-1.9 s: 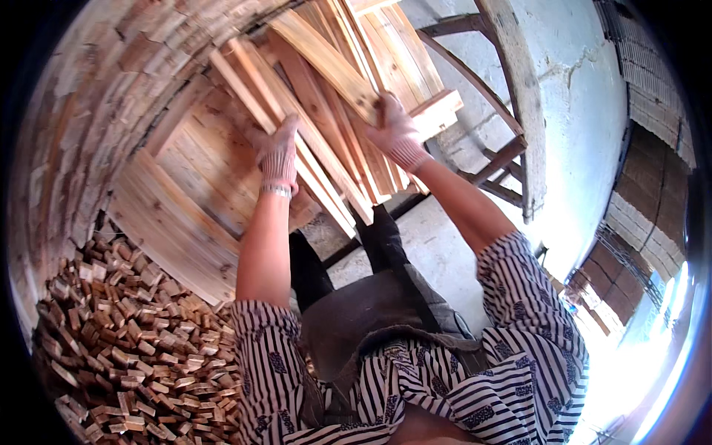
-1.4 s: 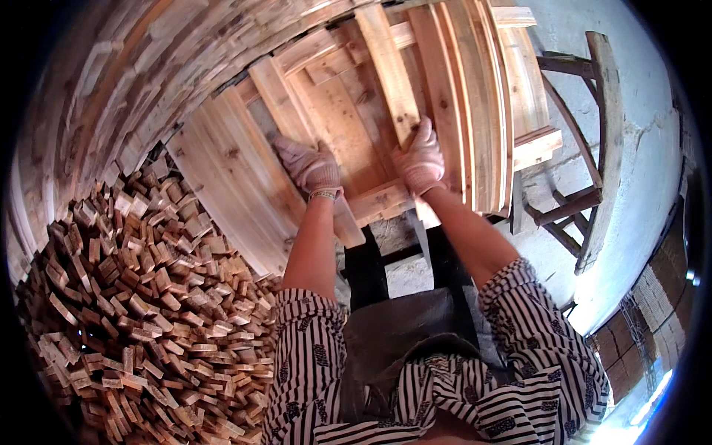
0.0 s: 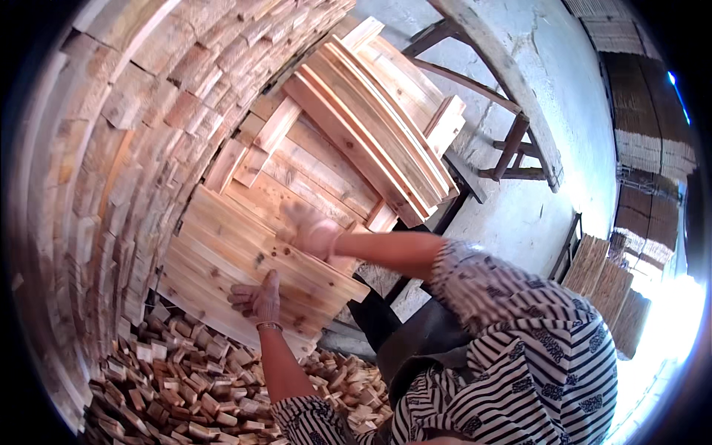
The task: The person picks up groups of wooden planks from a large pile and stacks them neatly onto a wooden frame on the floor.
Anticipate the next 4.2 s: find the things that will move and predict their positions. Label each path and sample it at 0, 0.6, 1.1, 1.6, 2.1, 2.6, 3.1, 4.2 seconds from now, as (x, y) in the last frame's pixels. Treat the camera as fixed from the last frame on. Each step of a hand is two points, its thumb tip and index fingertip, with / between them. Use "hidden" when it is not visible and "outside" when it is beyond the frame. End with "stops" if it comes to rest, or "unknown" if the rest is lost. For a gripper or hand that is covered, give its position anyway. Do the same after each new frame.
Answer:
bunch of reddish planks: (354, 147) (348, 136) (348, 160) (268, 224) (290, 211) stops
few light wooden planks: (392, 120) (392, 120) (392, 120) (392, 120) (392, 120) (378, 106) (385, 121) (317, 183)
left hand: (270, 274)/(237, 291) (273, 273)/(234, 291) (277, 268)/(239, 289) (277, 270)/(238, 290) (283, 279)/(237, 290) (270, 277)/(227, 293) (272, 274)/(232, 292) (278, 269)/(241, 276)
right hand: (283, 235)/(290, 199) (343, 162)/(362, 118) (354, 183)/(354, 132) (279, 249)/(284, 205) (289, 213)/(292, 188) (378, 133)/(374, 102) (380, 141)/(387, 92) (330, 182)/(337, 145)

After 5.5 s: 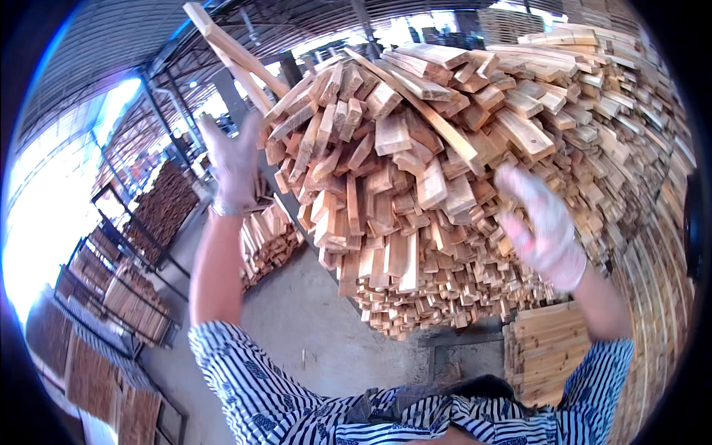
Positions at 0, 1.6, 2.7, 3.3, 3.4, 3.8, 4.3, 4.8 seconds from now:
bundle of mixed wooden planks: (334, 91) (358, 86) (334, 107) (329, 108) (339, 102) (342, 125) (368, 162) (384, 228)
left hand: (264, 115)/(208, 117) outside (298, 54)/(320, 64) (295, 55)/(310, 64) (302, 53)/(321, 64) (290, 56)/(307, 64) (262, 92)/(296, 88) (349, 264)/(360, 213)
right hand: (504, 220)/(511, 174) (396, 21)/(407, 20) (308, 74)/(337, 80) (309, 81)/(327, 92) (317, 80)/(335, 92) (320, 76)/(338, 95) (320, 88)/(340, 98) (390, 240)/(450, 161)

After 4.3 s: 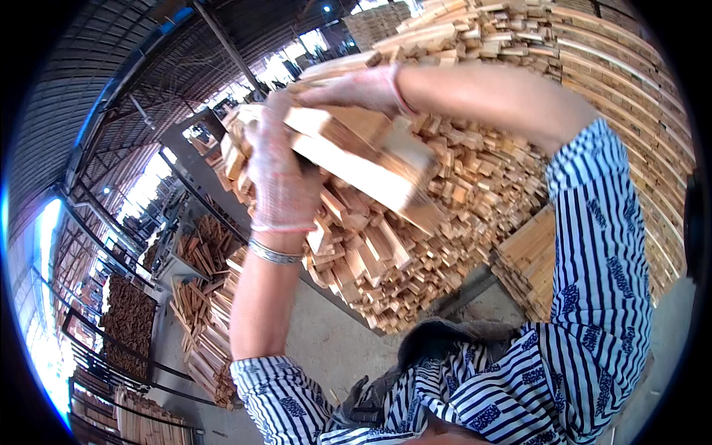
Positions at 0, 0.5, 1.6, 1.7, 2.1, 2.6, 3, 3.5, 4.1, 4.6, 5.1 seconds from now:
bundle of mixed wooden planks: (350, 150) (383, 195) (612, 289) (607, 292) (602, 269) (604, 290) (596, 265) (566, 271) (572, 283) (596, 293) (593, 289)
left hand: (285, 96)/(297, 96) (389, 205)/(371, 178) (605, 279)/(607, 285) (599, 275)/(601, 285) (584, 262)/(587, 271) (589, 278)/(589, 288) (584, 263)/(586, 268) (554, 275)/(549, 265) (556, 278)/(543, 262) stops
right hand: (309, 96)/(312, 108) (401, 186)/(408, 127) (610, 275)/(602, 286) (604, 278)/(596, 289) (597, 258)/(589, 268) (598, 271)/(589, 281) (593, 265)/(601, 263) (566, 277)/(580, 284) (583, 285)/(589, 294) (594, 298)/(595, 312) (585, 289)/(594, 301)

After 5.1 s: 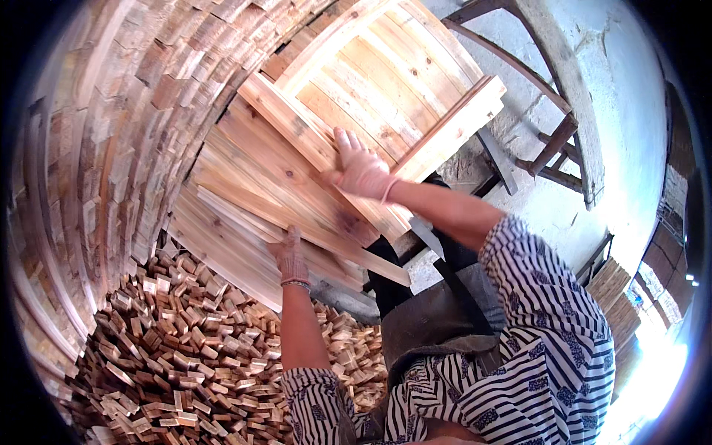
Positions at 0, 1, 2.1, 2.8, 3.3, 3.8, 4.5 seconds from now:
bundle of mixed wooden planks: (323, 156) (329, 152) (343, 132) (315, 162) (315, 162) hidden hidden
thin reddish wooden slat: (300, 226) (302, 222) (307, 207) (311, 205) (274, 195) (250, 243) hidden
left hand: (290, 223)/(271, 233) (290, 228)/(279, 235) (336, 196)/(293, 212) (328, 207)/(300, 213) (284, 245)/(269, 244) (354, 383)/(346, 391) outside
right hand: (324, 176)/(340, 128) (345, 124)/(361, 86) (350, 142)/(371, 100) (390, 128)/(393, 90) (444, 238)/(439, 214) (350, 330)/(318, 313) outside

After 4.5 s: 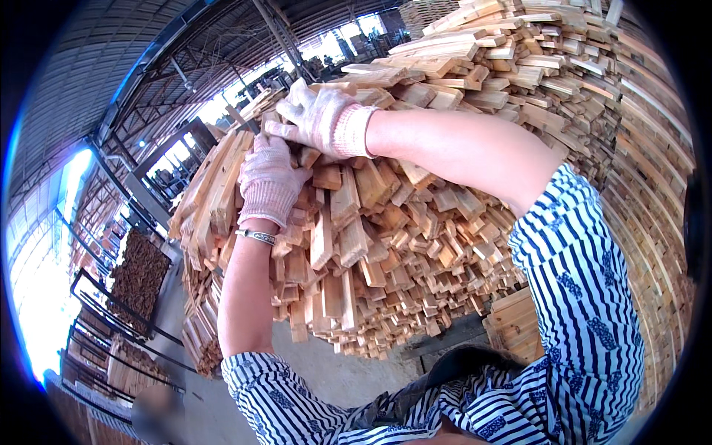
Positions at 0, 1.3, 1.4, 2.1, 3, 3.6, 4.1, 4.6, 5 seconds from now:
bundle of pale wooden planks: (291, 133) (374, 223) (377, 223) (545, 301) (553, 387) (564, 386) (562, 376) (560, 389) (561, 386)
left hand: (308, 167)/(274, 129) (389, 265)/(382, 240) (401, 272)/(382, 249) (554, 372)/(558, 352) (563, 364)/(558, 372) (566, 376)/(562, 379) (564, 383)/(556, 365) (557, 386)/(547, 369) (557, 385)/(548, 383)
right hand: (323, 136)/(278, 117) (417, 221)/(412, 159) (429, 227)/(415, 166) (579, 342)/(572, 283) (567, 369)/(556, 376) (585, 393)/(576, 398) (556, 392)/(568, 398) (572, 417)/(578, 420) (564, 415)/(574, 416)

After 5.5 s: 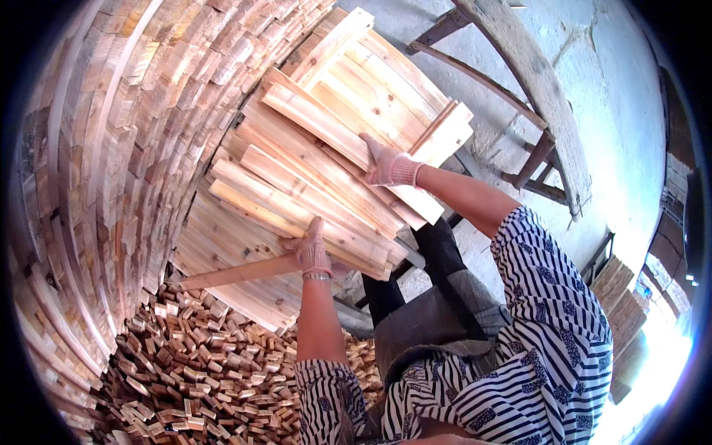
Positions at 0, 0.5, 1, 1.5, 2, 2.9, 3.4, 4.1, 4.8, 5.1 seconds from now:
bundle of pale wooden planks: (317, 189) (315, 186) (312, 185) (325, 173) (358, 131) (338, 146) (338, 146) hidden hidden hidden
thin pale wooden strip: (317, 200) (317, 200) (317, 200) (317, 200) (317, 200) (319, 205) (294, 272) outside hidden hidden
left hand: (318, 219)/(287, 239) (321, 219)/(283, 239) (319, 217)/(288, 239) (365, 212)/(348, 196) (336, 243)/(287, 249) (336, 242)/(297, 241) (357, 310)/(345, 273) outside outside outside
right hand: (366, 178)/(365, 139) (351, 169)/(363, 147) (365, 135)/(377, 114) (350, 207)/(354, 176) (365, 127)/(377, 101) (342, 205)/(342, 167) (330, 291)/(311, 260) outside outside outside

